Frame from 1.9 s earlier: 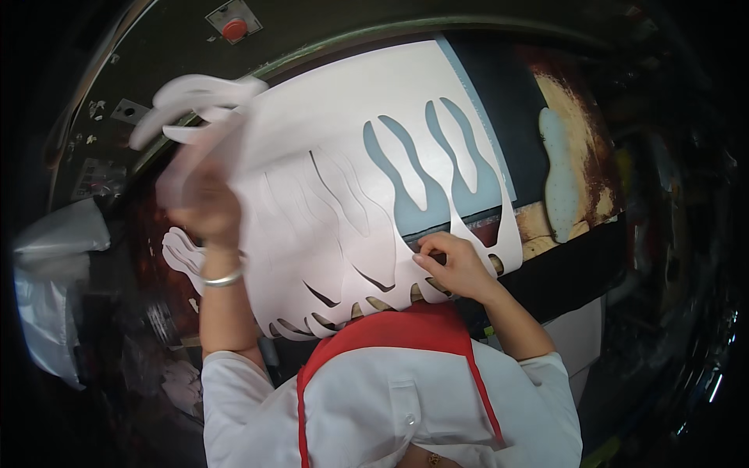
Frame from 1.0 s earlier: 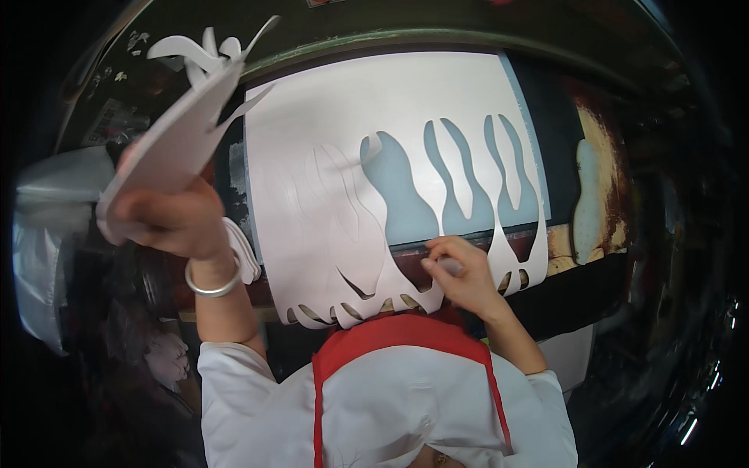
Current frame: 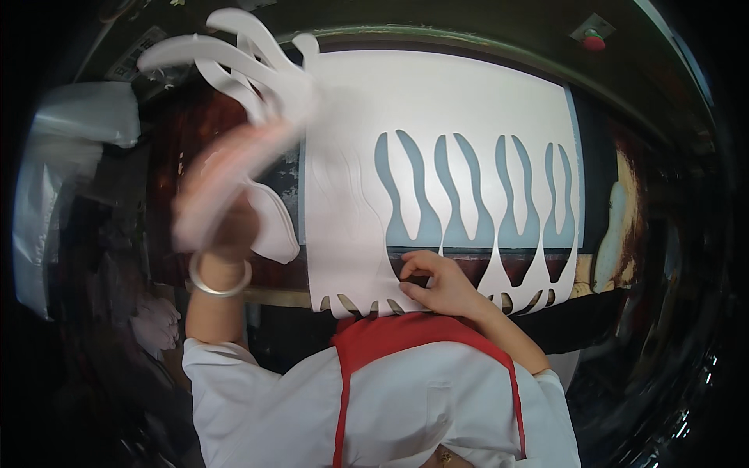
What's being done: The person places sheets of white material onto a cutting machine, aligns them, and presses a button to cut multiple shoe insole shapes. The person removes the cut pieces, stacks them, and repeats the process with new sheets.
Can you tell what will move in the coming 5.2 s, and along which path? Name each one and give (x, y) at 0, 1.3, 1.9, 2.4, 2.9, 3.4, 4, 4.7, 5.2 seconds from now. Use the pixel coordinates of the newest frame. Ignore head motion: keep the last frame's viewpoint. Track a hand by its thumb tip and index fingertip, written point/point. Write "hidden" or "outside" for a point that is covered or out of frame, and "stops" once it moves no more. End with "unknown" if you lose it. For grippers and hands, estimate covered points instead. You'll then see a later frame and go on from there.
large pale pink sheet: (435, 175) (444, 154) stops
small bunch of pink cut pieces: (246, 123) (92, 276) (284, 193) (82, 178) (249, 197) hidden hidden hidden hidden
thick stack of pink cut pieces: (272, 225) (272, 225) (272, 225) (272, 225) (247, 202) (248, 190) (244, 193) (226, 213) (150, 325)
right hand: (407, 284)/(406, 277) (343, 269)/(358, 97) (377, 200)/(396, 126) (377, 201)/(373, 187) (328, 219)/(325, 199) (265, 201)/(264, 171) (261, 196)/(262, 174) (261, 234)/(211, 203) (184, 327)/(165, 298)

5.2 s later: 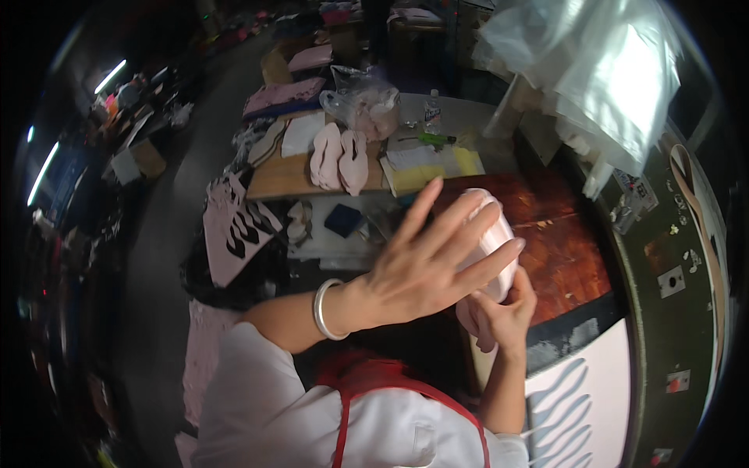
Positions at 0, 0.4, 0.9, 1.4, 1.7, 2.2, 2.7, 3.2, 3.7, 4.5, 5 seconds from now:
thick stack of pink cut pieces: (489, 257) (400, 192) (388, 165) (382, 180) (385, 159) (366, 142) (373, 155) (355, 143) (356, 154) stops
left hand: (472, 279)/(493, 240) (369, 226)/(363, 183) (367, 177)/(359, 149) (381, 186)/(386, 173) (362, 169)/(361, 152) (359, 164)/(357, 153) (358, 174)/(363, 156) (351, 155)/(355, 160) (356, 174)/(359, 177) (329, 174)/(336, 177) (367, 163)/(377, 162)
right hand: (471, 292)/(492, 263) (387, 227)/(412, 207) (414, 168)/(382, 184) (409, 183)/(400, 198) (399, 166)/(396, 172) (375, 174)/(401, 171) (385, 174)/(390, 177) (368, 142)/(371, 149) (362, 161)/(370, 165) (377, 189)/(396, 191) (381, 192)/(393, 186)

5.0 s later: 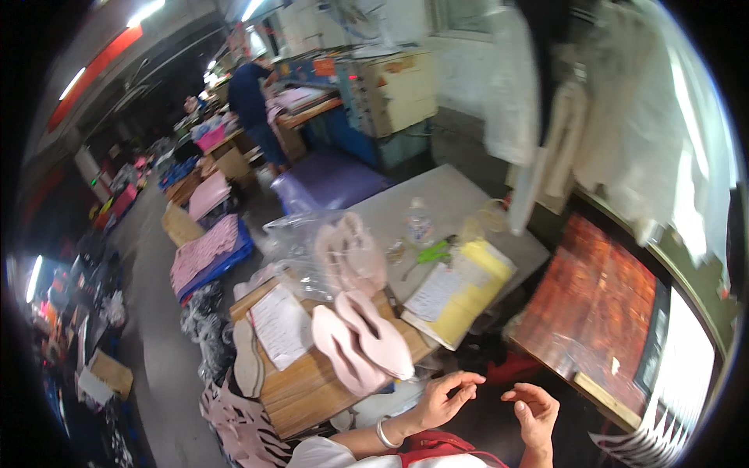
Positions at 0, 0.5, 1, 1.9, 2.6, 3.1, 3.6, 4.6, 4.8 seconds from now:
large pale pink sheet: (679, 374) (679, 374) (679, 374) (672, 377) (668, 384) (685, 373) (686, 364) (681, 396) (673, 407)
insole-shaped cutting die: hidden hidden hidden hidden hidden hidden (655, 347) (628, 369) (628, 369)
sliding wooden press table with cutting mat: (626, 333) (626, 333) (626, 333) (626, 333) (626, 333) (626, 333) (626, 333) (608, 405) (608, 410)
right hand: (513, 403)/(516, 386) outside unknown

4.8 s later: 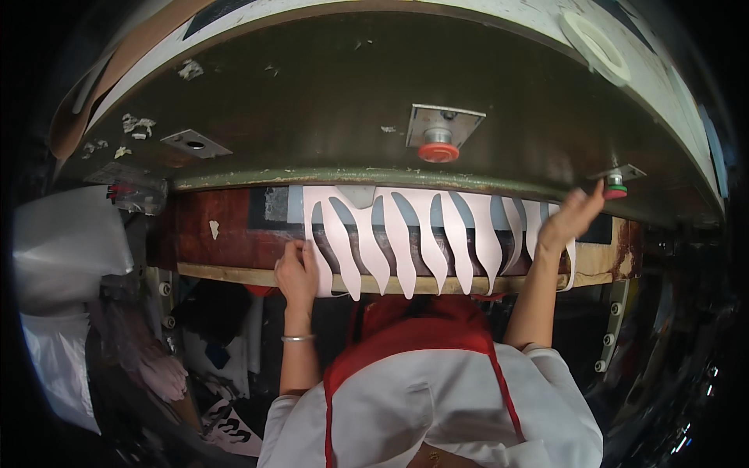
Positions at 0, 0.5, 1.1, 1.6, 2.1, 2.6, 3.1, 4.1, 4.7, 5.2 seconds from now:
large pale pink sheet: (427, 222) (432, 249) (432, 250) (434, 250) (428, 313) (426, 335) (429, 354) (433, 371) (430, 379) (441, 377)
insole-shaped cutting die: (356, 194) (356, 194) (356, 194) (356, 194) (339, 244) (418, 273) (405, 278) stops
sliding wooden press table with cutting mat: (404, 234) (406, 256) (408, 247) (408, 246) (391, 306) (391, 306) (401, 333) (416, 352) (421, 375) (430, 377)
left hand: (308, 246)/(303, 246) (306, 235)/(305, 243) (303, 236)/(302, 242) (305, 260)/(305, 262) (312, 306)/(312, 288) (316, 342)/(313, 325) (310, 378)/(303, 371) (307, 365)/(305, 362) (302, 366)/(302, 360) (304, 384)/(304, 385)
right hand: (577, 191)/(596, 181) (568, 248)/(572, 245) (544, 231)/(553, 229) (499, 288)/(502, 285) (335, 332)/(349, 284) (404, 368)/(431, 327) (420, 377)/(452, 340) (551, 408)/(591, 413) (561, 377)/(578, 371) (554, 396)/(552, 393)

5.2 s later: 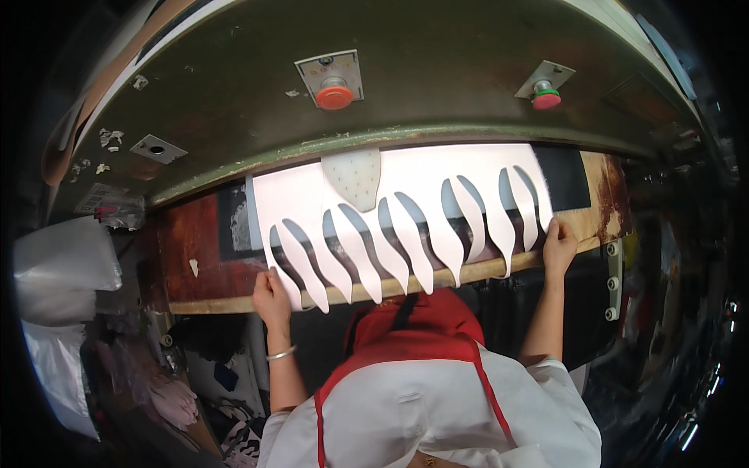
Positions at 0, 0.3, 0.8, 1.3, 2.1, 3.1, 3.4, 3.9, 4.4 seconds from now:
large pale pink sheet: (404, 205) (401, 234) (388, 243) (398, 247) (442, 266) (443, 264) (431, 260) (432, 268) (437, 266)
insole-shaped cutting die: (353, 175) (352, 199) (410, 206) (423, 204) (449, 223) (449, 223) (445, 234) (508, 234) (511, 238)
sliding wooden press table with cutting mat: (398, 222) (389, 250) (366, 262) (384, 266) (465, 238) (455, 270) (443, 271) stops
left hand: (271, 266)/(273, 277) (280, 301)/(265, 291) (292, 333)/(283, 317) (294, 338)/(277, 321) (304, 308)/(290, 293) (309, 348)/(312, 355) (299, 383)/(318, 388) (314, 381)/(326, 391) (314, 379)/(324, 390)
right hand: (554, 218)/(551, 221) (370, 255)/(389, 199) (409, 304)/(434, 242) (423, 277)/(449, 227) (534, 104)/(584, 89) (530, 233)/(553, 203) (455, 303)/(475, 257) (517, 308)/(547, 258) (523, 308)/(548, 276)

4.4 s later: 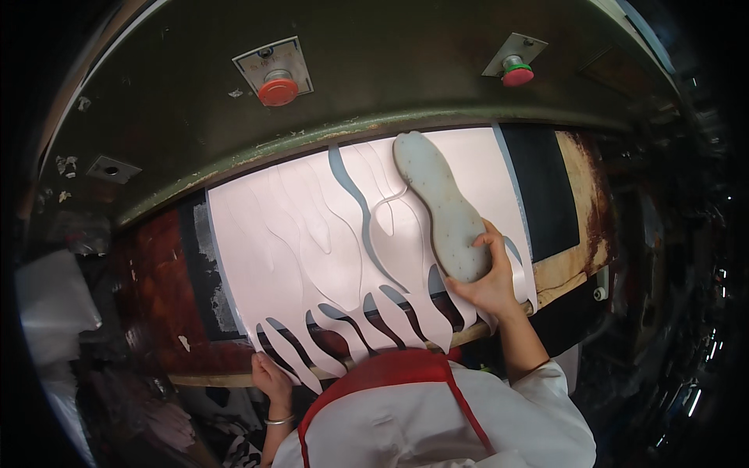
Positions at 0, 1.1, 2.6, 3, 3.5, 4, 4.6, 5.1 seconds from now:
large pale pink sheet: (369, 234) (367, 224) (375, 296) (397, 300) (388, 298) (407, 303) (437, 335) (427, 335)
insole-shaped cutting die: (442, 205) (434, 185) hidden (457, 229) (471, 281) (561, 287) (585, 297) (585, 297)
sliding wooden press table with cutting mat: (363, 246) (369, 234) (398, 309) (394, 292) (402, 315) (420, 282) stops
left hand: (259, 353)/(271, 363) (263, 350)/(272, 358) (252, 343)/(257, 342) (251, 343)/(256, 342) (287, 389)/(292, 383) (282, 398)/(275, 391) (468, 360)/(497, 337) (485, 352)/(504, 352)
right hand: (451, 278)/(476, 246) (447, 252)/(469, 220) (521, 250)/(579, 237) (525, 251)/(524, 254) (475, 329)/(508, 300) (538, 328)/(569, 296) (528, 339)/(538, 335) (502, 337)/(499, 333)

